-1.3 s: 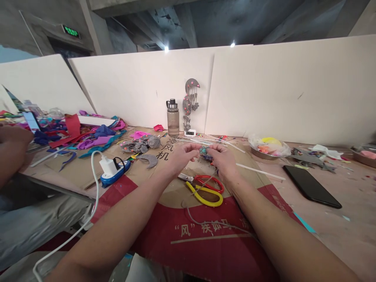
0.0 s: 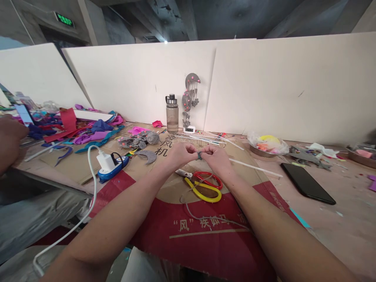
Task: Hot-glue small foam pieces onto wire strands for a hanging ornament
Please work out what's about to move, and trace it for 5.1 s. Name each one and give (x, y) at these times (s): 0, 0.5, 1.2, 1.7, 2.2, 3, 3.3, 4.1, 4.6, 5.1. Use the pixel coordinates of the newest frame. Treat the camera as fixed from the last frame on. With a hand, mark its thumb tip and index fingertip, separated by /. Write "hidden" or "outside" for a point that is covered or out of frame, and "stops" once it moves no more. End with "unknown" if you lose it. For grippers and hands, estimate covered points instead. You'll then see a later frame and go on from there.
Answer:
small teal foam piece on a gray strand: (199, 156) (198, 154) (196, 149) (183, 138) (184, 141) (184, 138) stops
blue hot glue gun: (211, 156) (211, 156) (211, 156) (211, 156) (219, 142) (207, 140) stops
left hand: (201, 155)/(197, 157) (197, 155)/(195, 156) (192, 150)/(192, 151) (181, 140)/(180, 142) (182, 142)/(182, 143) (182, 139)/(180, 141) stops
right hand: (201, 154)/(200, 155) (199, 153)/(199, 153) (202, 149)/(202, 153) (217, 152)/(223, 157) (212, 151)/(212, 150) (204, 153)/(203, 147) stops

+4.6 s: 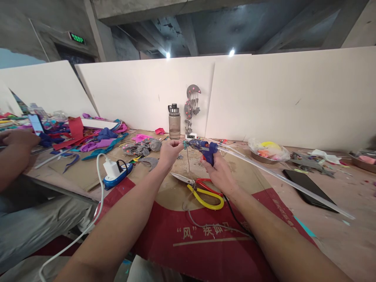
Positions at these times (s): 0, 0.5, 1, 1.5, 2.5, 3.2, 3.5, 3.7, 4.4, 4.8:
small teal foam piece on a gray strand: (185, 145) (185, 145) (185, 145) (185, 144) (198, 151) (199, 155) (202, 157) (206, 158) stops
blue hot glue gun: (207, 149) (207, 149) (208, 149) (217, 155) (207, 154) stops
left hand: (184, 146)/(181, 149) (184, 146)/(181, 150) (184, 146)/(181, 150) (185, 146)/(181, 148) (194, 153)/(194, 154) (199, 157)/(197, 158) (199, 156)/(200, 156) (185, 145)/(183, 147) (190, 152)/(186, 151) (183, 149)/(178, 148)
right hand: (204, 159)/(203, 152) (204, 159)/(203, 152) (204, 160)/(203, 153) (214, 163)/(215, 166) (200, 154)/(204, 151) (202, 154)/(201, 157) (204, 155)/(206, 160) (207, 156)/(215, 160) stops

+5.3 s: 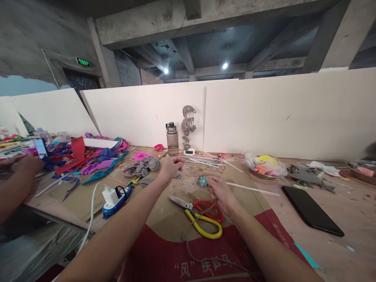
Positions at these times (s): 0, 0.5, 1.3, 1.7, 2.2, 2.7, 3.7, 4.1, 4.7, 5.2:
left hand: (186, 164)/(185, 163) (185, 173)/(179, 174) (184, 166)/(187, 165) (198, 176)/(198, 181) (200, 184)/(202, 184) (192, 178)/(195, 181) (201, 187)/(200, 187) (197, 188)/(200, 188) (197, 185)/(196, 183) (199, 181)/(197, 180)

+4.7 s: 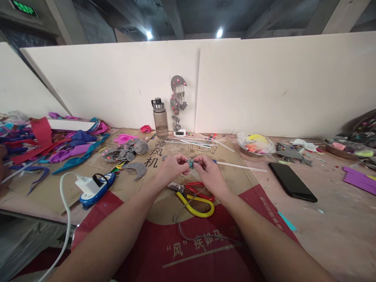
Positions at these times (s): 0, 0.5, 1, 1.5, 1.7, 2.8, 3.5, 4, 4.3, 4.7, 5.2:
small teal foam piece on a gray strand: (191, 164) (192, 161) (191, 160) (184, 152) (181, 150) (174, 145) (175, 145) (175, 145) (175, 145) (174, 145) (185, 155)
blue hot glue gun: (213, 161) (209, 162) (207, 162) (205, 162) (206, 163) hidden (198, 151) (197, 152) (197, 151) (209, 152) (200, 159)
left hand: (189, 167)/(188, 165) (192, 163)/(189, 162) (189, 161)/(187, 161) (184, 152)/(181, 154) (182, 150)/(179, 151) (176, 145)/(173, 148) (177, 146)/(174, 149) (177, 146)/(175, 149) (177, 146)/(174, 149) (175, 145)/(173, 149) (183, 154)/(185, 153)
right hand: (195, 164)/(195, 162) (196, 162)/(198, 161) (197, 160)/(197, 160) (204, 171)/(208, 164) (210, 172)/(211, 168) unknown

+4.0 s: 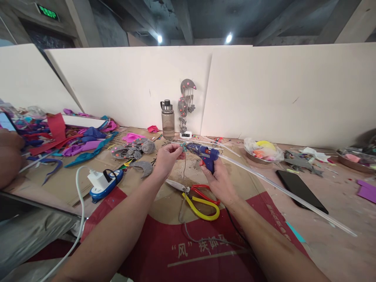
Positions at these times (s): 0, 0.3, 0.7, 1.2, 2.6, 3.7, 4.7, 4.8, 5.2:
small teal foam piece on a gray strand: (183, 146) (183, 147) (182, 146) (192, 156) (197, 159) (201, 163) (194, 159) (189, 154) (156, 136)
blue hot glue gun: (207, 154) (207, 154) (216, 155) (210, 161) stops
left hand: (185, 147)/(182, 151) (185, 147)/(182, 150) (183, 146)/(180, 150) (191, 156)/(193, 155) (196, 160)/(195, 161) (201, 166)/(203, 164) (193, 159)/(191, 159) (188, 154)/(186, 155) (155, 134)/(152, 137)
right hand: (204, 166)/(203, 160) (204, 166)/(203, 160) (213, 164)/(213, 163) (203, 162)/(207, 158) (202, 158)/(201, 161) (204, 161)/(204, 164) (203, 162)/(202, 163) (201, 163)/(201, 168) (218, 156)/(215, 162)

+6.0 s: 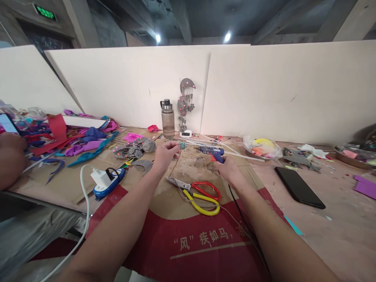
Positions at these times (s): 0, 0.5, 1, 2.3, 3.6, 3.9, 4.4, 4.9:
small teal foam piece on a gray strand: (183, 145) (181, 145) (183, 146) (183, 145) (188, 147) (190, 149) (190, 151) (192, 152)
blue hot glue gun: (215, 153) (211, 147) (206, 151) (206, 152) (213, 160) (212, 163) (221, 165) (221, 165)
left hand: (182, 146)/(180, 149) (183, 145)/(179, 148) (185, 145)/(181, 148) (184, 145)/(180, 149) (186, 149)/(184, 150) (187, 150)/(186, 152) (186, 152)/(187, 153) (190, 153)/(189, 153)
right hand: (214, 163)/(215, 165) (206, 159)/(208, 149) (205, 163)/(204, 152) (203, 163)/(203, 152) (210, 165)/(217, 169) (214, 163)/(219, 166) (191, 155)/(195, 153) (198, 153)/(196, 155)

